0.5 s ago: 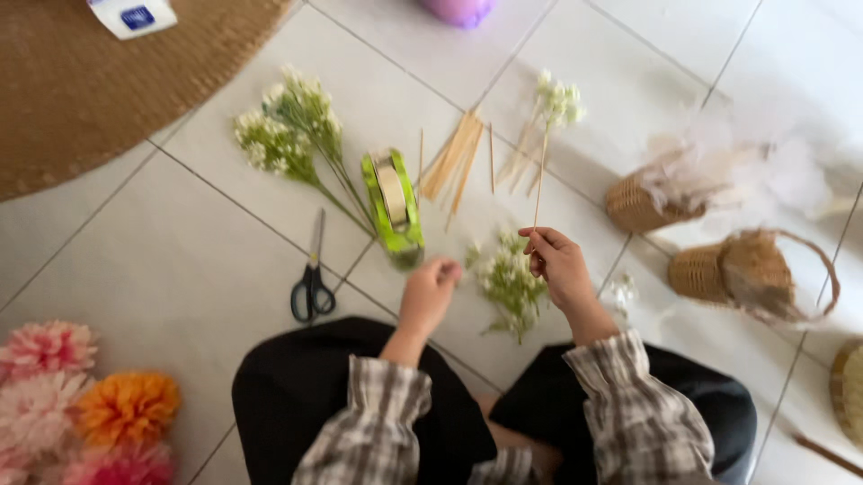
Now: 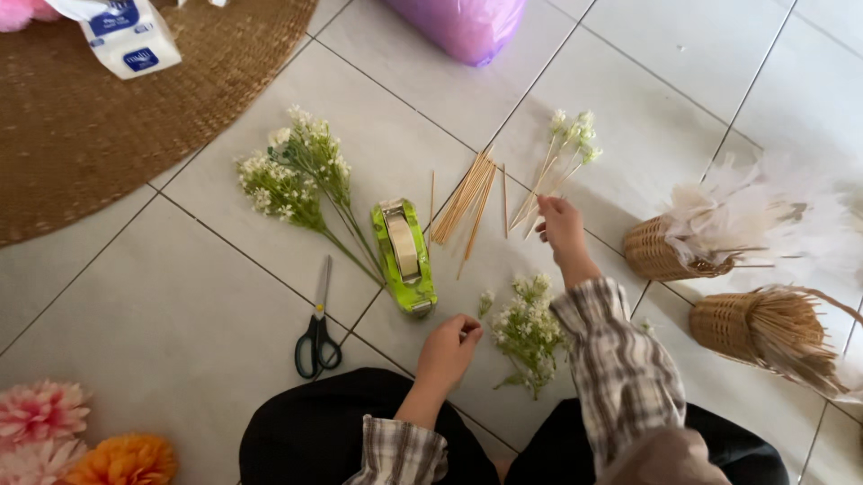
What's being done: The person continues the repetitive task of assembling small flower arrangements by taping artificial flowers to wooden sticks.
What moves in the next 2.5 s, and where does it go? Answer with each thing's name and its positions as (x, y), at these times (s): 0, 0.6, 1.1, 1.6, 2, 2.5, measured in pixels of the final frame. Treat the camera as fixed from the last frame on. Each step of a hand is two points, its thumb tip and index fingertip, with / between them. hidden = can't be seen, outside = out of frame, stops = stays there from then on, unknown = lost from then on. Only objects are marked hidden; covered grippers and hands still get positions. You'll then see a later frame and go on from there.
bare wooden stick: (475, 228) (475, 228) (480, 214) (612, 303) (514, 272) (476, 220)
left hand: (481, 331)/(479, 329) (478, 325)/(481, 322) (477, 322)/(481, 320) (462, 323)/(473, 317) (483, 350)/(472, 364) (484, 333)/(475, 348)
right hand: (541, 196)/(542, 202) (483, 221)/(494, 223) (483, 225)/(486, 227) (613, 309)/(606, 299) (510, 279)/(517, 269) (467, 226)/(478, 229)

